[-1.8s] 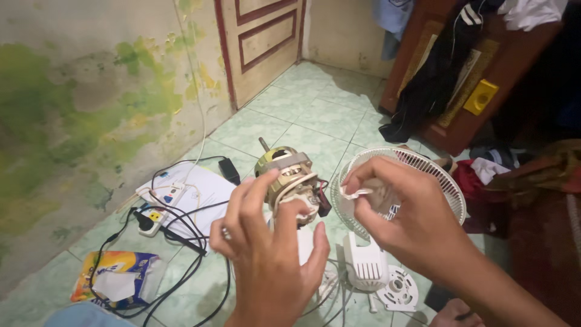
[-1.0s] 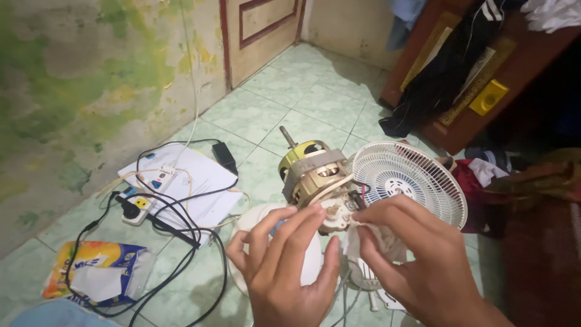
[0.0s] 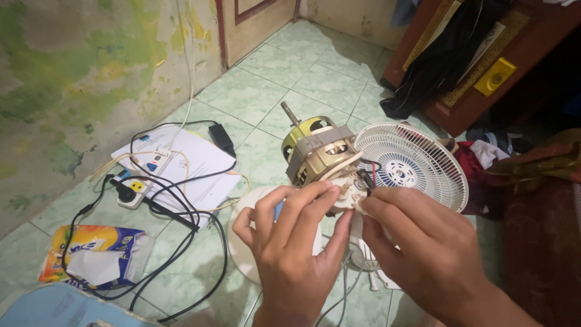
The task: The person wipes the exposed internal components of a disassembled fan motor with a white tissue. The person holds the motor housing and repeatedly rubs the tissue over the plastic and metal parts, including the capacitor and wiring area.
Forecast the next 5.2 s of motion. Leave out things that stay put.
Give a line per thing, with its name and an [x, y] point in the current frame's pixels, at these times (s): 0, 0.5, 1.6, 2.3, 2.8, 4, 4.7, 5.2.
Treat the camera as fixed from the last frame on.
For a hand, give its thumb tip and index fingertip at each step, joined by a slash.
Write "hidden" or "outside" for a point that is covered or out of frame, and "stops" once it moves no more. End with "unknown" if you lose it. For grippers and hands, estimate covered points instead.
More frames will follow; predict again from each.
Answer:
crumpled white tissue: [367, 218] [381, 218] [377, 219] [378, 216] [382, 220] [385, 225] [379, 239] [376, 237]
left hand: [346, 214]/[333, 190] [348, 217]/[332, 192] [349, 216]/[336, 193] [349, 212]/[337, 195] [347, 212]/[336, 196] [386, 240]/[361, 199] [361, 232]/[352, 221] [364, 233]/[352, 225]
right hand: [367, 217]/[367, 204] [374, 213]/[377, 199] [374, 207]/[378, 197] [371, 208]/[375, 196] [379, 210]/[379, 197] [386, 222]/[381, 204] [391, 239]/[368, 196] [390, 225]/[374, 216]

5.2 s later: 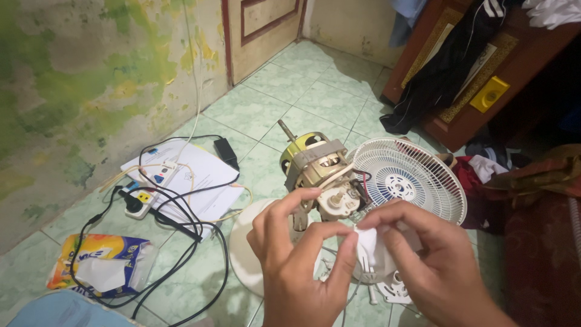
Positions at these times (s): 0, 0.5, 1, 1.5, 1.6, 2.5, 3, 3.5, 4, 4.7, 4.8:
crumpled white tissue: [369, 243] [374, 233] [377, 216] [384, 209] [385, 209] [365, 230] [358, 242] [367, 241] [391, 227] [384, 232] [384, 231]
left hand: [356, 239]/[345, 231] [345, 224]/[339, 212] [340, 229]/[339, 214] [344, 232]/[347, 207] [343, 231]/[346, 207] [339, 229]/[326, 218] [354, 236]/[342, 215] [355, 231]/[344, 222] [362, 251]/[364, 221] [337, 242]/[348, 209] [338, 242]/[346, 210]
right hand: [382, 233]/[367, 225] [356, 247]/[357, 215] [354, 215]/[352, 200] [355, 206]/[376, 169] [360, 211]/[374, 175] [388, 219]/[385, 210] [367, 231]/[361, 225] [368, 218]/[366, 209] [377, 227]/[364, 209] [363, 223]/[358, 209] [360, 227]/[365, 206]

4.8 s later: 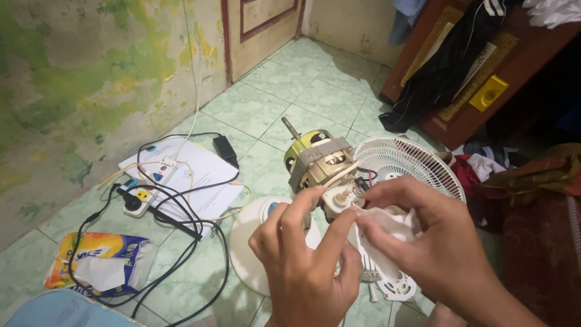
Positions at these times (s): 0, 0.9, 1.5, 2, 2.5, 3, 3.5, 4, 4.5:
crumpled white tissue: [389, 231] [389, 229] [387, 214] [383, 206] [393, 206] [388, 222] [376, 218] [381, 234] [379, 236]
left hand: [342, 242]/[351, 209] [345, 240]/[354, 208] [354, 224]/[336, 195] [353, 218]/[338, 198] stops
right hand: [364, 226]/[369, 205] [366, 220]/[365, 198] [365, 210]/[366, 198] [362, 209]/[368, 200] [371, 205]/[372, 188] [365, 220]/[363, 205] [368, 225]/[361, 207] [367, 237]/[356, 208] [363, 225]/[364, 209]

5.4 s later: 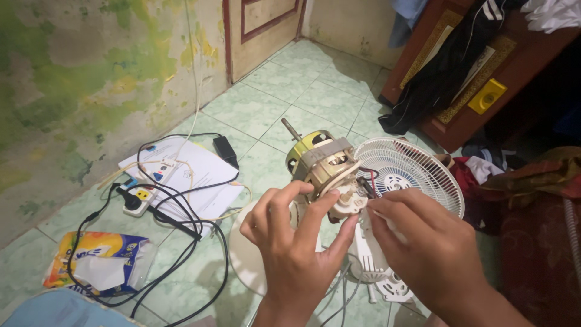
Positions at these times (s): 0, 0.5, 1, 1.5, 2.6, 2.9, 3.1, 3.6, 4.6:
crumpled white tissue: [381, 232] [375, 231] [378, 238] [393, 219] [386, 216] [392, 211] [387, 214] [376, 225] [406, 228]
right hand: [371, 216]/[374, 205] [365, 224]/[369, 207] [362, 223]/[367, 210] [375, 206]/[382, 197] [372, 224]/[382, 175] [374, 217]/[390, 173] [369, 219]/[381, 177] [374, 236]/[359, 203] [391, 229]/[391, 200]

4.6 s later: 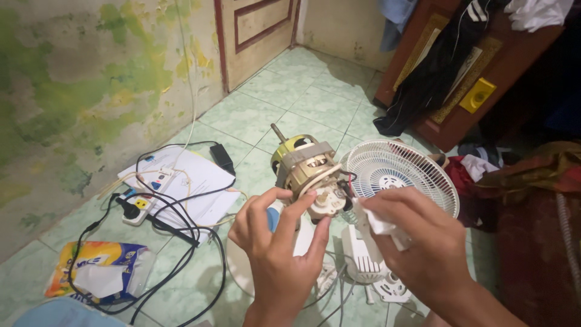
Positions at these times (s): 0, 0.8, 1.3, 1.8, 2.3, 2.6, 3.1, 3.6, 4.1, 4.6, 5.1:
crumpled white tissue: [381, 224] [345, 226] [344, 219] [350, 219] [352, 217] [347, 216] [352, 216] [346, 216] [359, 217] [347, 198] [362, 202]
right hand: [368, 226]/[365, 199] [346, 232]/[343, 200] [344, 231]/[344, 201] [346, 223]/[343, 197] [348, 221]/[346, 199] [349, 225]/[345, 198] [349, 222]/[348, 198] [344, 227]/[343, 197] [352, 222]/[346, 198] [343, 201]/[339, 181] [354, 193]/[354, 184]

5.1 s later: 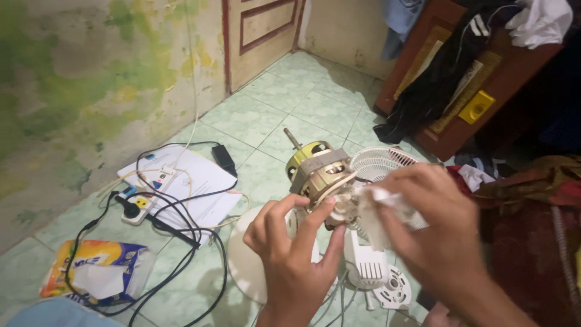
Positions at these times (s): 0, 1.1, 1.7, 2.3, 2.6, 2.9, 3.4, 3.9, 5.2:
crumpled white tissue: [381, 211] [380, 171] [355, 187] [347, 190] [345, 195] [344, 196] [347, 195] stops
left hand: [340, 233]/[331, 204] [368, 182]/[356, 120] [355, 226]/[340, 202] [347, 220]/[333, 209] [347, 220]/[332, 209] [347, 223]/[332, 210] [348, 222]/[333, 206] [350, 222]/[334, 203] [350, 223]/[329, 209]
right hand: [372, 202]/[373, 192] [380, 174]/[365, 165] [363, 191]/[359, 176] [348, 207]/[352, 187] [346, 197]/[354, 180] [351, 201]/[353, 195] [354, 189]/[355, 183] [355, 200]/[344, 179] [354, 195]/[344, 171]

